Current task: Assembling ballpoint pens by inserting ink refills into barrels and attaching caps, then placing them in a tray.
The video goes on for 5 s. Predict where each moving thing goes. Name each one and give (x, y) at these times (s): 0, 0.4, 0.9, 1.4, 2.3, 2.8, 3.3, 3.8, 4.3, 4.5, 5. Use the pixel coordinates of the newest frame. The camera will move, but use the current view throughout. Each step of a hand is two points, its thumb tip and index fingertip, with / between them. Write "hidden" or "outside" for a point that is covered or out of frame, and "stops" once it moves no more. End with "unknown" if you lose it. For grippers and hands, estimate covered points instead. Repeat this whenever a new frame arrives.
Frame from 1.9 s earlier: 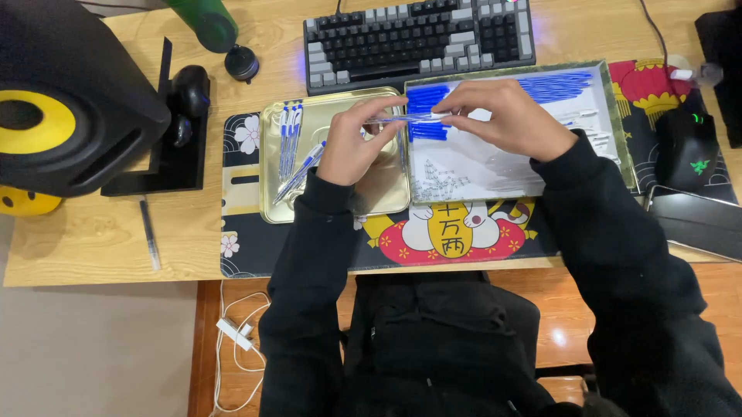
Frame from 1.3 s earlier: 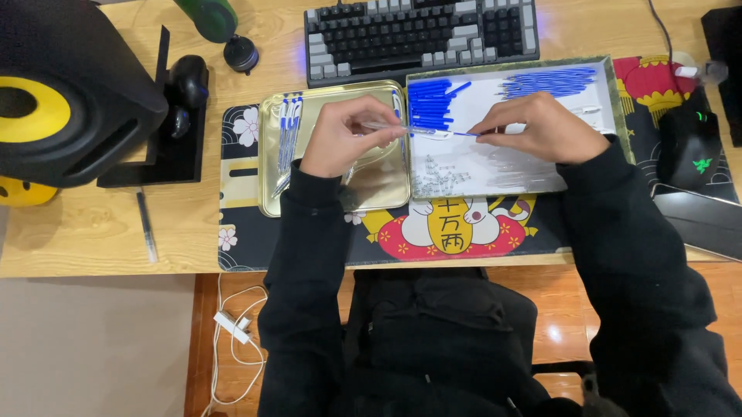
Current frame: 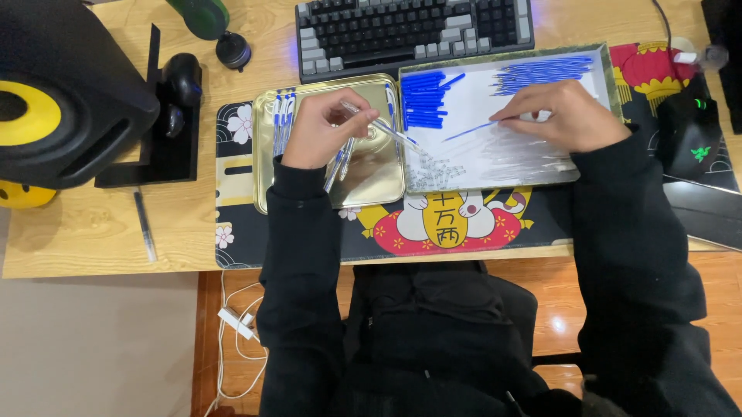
clear pen barrel with white clip: (380, 125) (384, 122) (388, 120) (417, 114) (572, 146) hidden hidden hidden hidden hidden hidden
thin blue ink refill: (475, 129) (526, 90) (523, 98) hidden hidden hidden hidden hidden hidden hidden hidden
clear pen barrel with white clip: hidden hidden hidden hidden (349, 121) (348, 122) (353, 109) (390, 108) (418, 121) (411, 109) (412, 107)
blue pen cap: hidden hidden hidden hidden hidden hidden (372, 85) (407, 90) (450, 95) (436, 76) (430, 70)
left hand: (379, 113)/(373, 118) (378, 110)/(375, 115) (385, 111)/(386, 112) (404, 120)/(410, 109) (364, 110)/(353, 96) (357, 120)/(351, 111) (364, 99)/(364, 92) (398, 108)/(390, 61) (416, 130)/(426, 110) (410, 118)/(422, 107) (408, 117)/(421, 111)
right hand: (508, 128)/(496, 116) (554, 98)/(555, 78) (536, 101)/(537, 89) (529, 94)/(524, 85) (565, 156)/(554, 139) (557, 145)/(552, 129) (434, 131)/(428, 130) (416, 129)/(409, 88) (449, 93)/(448, 88) (457, 100)/(446, 89) (423, 145)/(419, 145)

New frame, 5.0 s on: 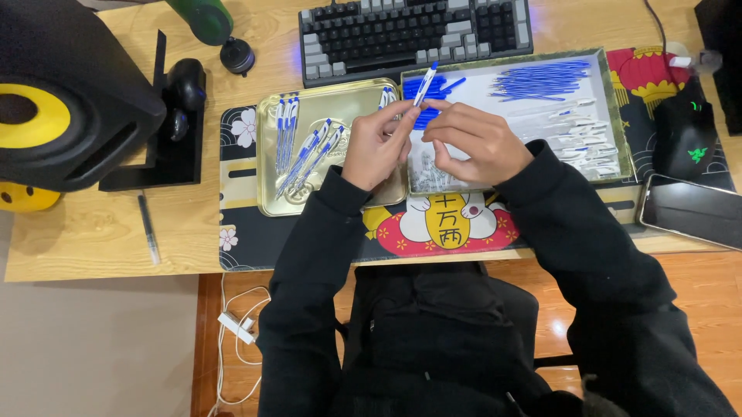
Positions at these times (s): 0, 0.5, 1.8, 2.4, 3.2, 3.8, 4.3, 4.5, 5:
clear pen barrel with white clip: (416, 103) (418, 104) (410, 110) (388, 101) (399, 104) stops
blue pen cap: (434, 67) (436, 70) (445, 95) (480, 59) (452, 84) (448, 84) hidden hidden hidden
left hand: (413, 113)/(425, 107) (416, 114)/(428, 108) (408, 116)/(412, 101) (384, 102)/(395, 119) (396, 108)/(402, 108) stops
right hand: (428, 140)/(423, 140) (426, 141)/(421, 143) (457, 103)/(446, 87) (500, 61)/(501, 47) (455, 91)/(456, 78) (449, 89)/(448, 77) (422, 110)/(432, 91) (412, 135)/(412, 98) (410, 130)/(414, 105)

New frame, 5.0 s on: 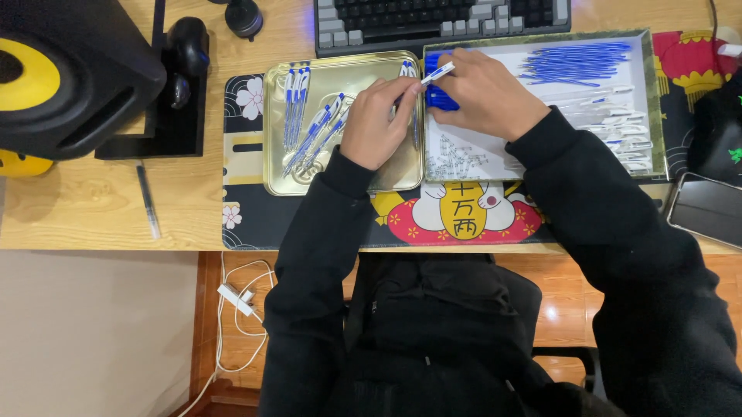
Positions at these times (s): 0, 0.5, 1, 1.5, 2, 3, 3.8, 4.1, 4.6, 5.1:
left hand: (418, 90)/(422, 87) (413, 85)/(420, 80) (414, 86)/(419, 79) (416, 88)/(420, 82) (415, 87)/(420, 82) (415, 87)/(418, 84) (415, 88)/(417, 82) (413, 87)/(416, 81) (411, 87)/(414, 78) (409, 85)/(412, 76)
right hand: (429, 113)/(436, 85) (454, 86)/(447, 68) (463, 95)/(464, 74) (474, 77)/(475, 60) (460, 81)/(464, 64) (450, 94)/(451, 57) (478, 93)/(482, 81) (453, 66)/(458, 51) (459, 112)/(461, 95) (455, 72)/(462, 60)

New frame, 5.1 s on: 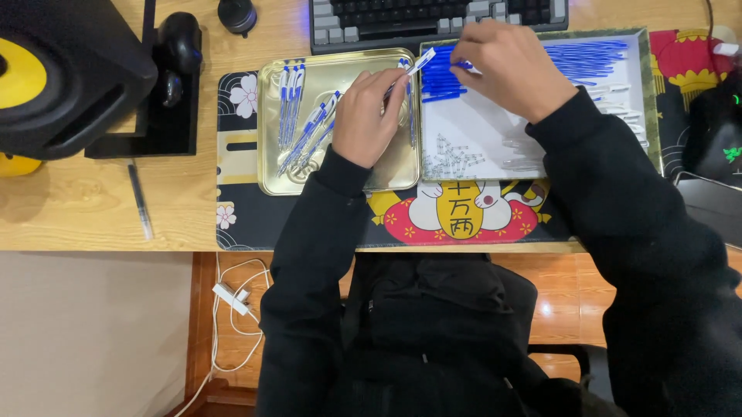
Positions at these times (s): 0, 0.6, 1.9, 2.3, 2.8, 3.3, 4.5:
clear pen barrel with white clip: (408, 74) (413, 82) (411, 116) (399, 114) (400, 108) (398, 103) (455, 125)
thin blue ink refill: hidden hidden (486, 136) (488, 141) (496, 130) (553, 77) hidden
left hand: (404, 83)/(407, 74) (411, 88)/(417, 70) (411, 117)/(425, 110) (397, 113)/(411, 108) (396, 107)/(409, 99) (396, 107)/(407, 91) (438, 128)/(453, 112)
right hand: (451, 71)/(458, 58) (450, 91)/(438, 59) (510, 145)/(496, 131) (512, 146)/(498, 131) (529, 135)/(515, 119) (575, 86)/(573, 69) (469, 133)/(463, 123)

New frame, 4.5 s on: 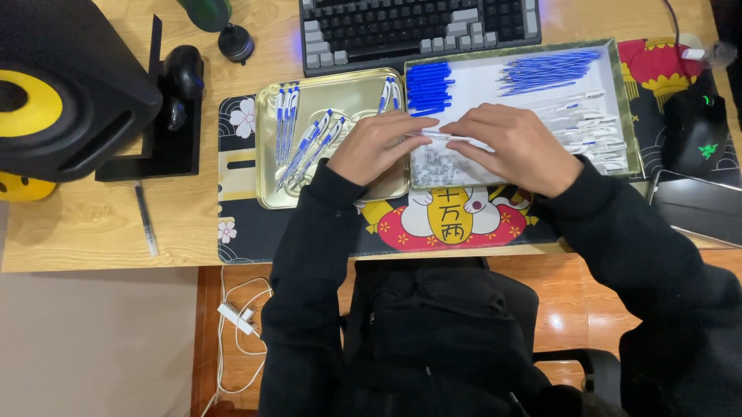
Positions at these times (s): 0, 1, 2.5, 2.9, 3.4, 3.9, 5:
clear pen barrel with white clip: (384, 101) (378, 111) (420, 104) (426, 103) (431, 93) (421, 97) (424, 104)
blue pen cap: hidden (394, 80) (441, 58) (447, 59) (452, 55) (442, 56) (443, 67)
left hand: (423, 140)/(436, 124) (375, 124)/(369, 119) (416, 122)/(422, 108) (421, 122)/(425, 108) (427, 116)/(432, 102) (417, 120)/(418, 103) (419, 126)/(422, 114)
right hand: (452, 143)/(446, 133) (592, 146)/(586, 126) (427, 145)/(433, 156) (426, 150)/(431, 156) (425, 149)/(433, 155) (420, 146)/(426, 153) (421, 152)/(429, 156)

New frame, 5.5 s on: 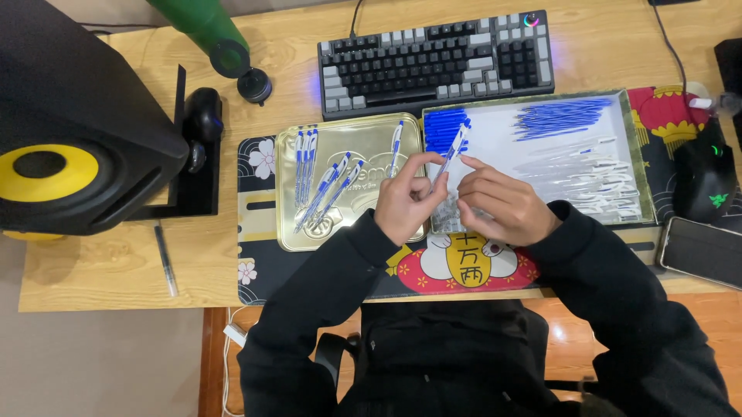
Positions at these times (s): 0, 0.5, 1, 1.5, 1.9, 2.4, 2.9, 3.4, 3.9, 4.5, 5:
clear pen barrel with white clip: (448, 161) (449, 163) (446, 167) (447, 164) (419, 141) (419, 140) (431, 150) (446, 174) (437, 169) (414, 179) (412, 167)
blue pen cap: (466, 125) (467, 127) (483, 143) (500, 160) (509, 129) (463, 116) hidden hidden hidden hidden hidden
thin blue ink refill: hidden hidden hidden hidden hidden hidden hidden hidden (477, 171) (495, 191) (556, 134)
left hand: (444, 179)/(444, 167) (445, 182)/(443, 176) (442, 175)/(451, 164) (440, 176)/(443, 162) (409, 152)/(415, 143) (406, 149)/(414, 140) (422, 156)/(432, 146) (427, 173)/(443, 171) (420, 173)/(436, 163) (403, 181)/(419, 173) (405, 170)/(420, 159)
right hand: (452, 204)/(459, 209) (449, 208)/(458, 212) (477, 169)/(472, 151) (523, 173)/(508, 156) (522, 140)/(522, 123) (459, 122)/(459, 111) (471, 149)/(451, 116) (490, 181)/(479, 179) (506, 184)/(489, 168) (538, 196)/(514, 183) (586, 137)/(582, 124)

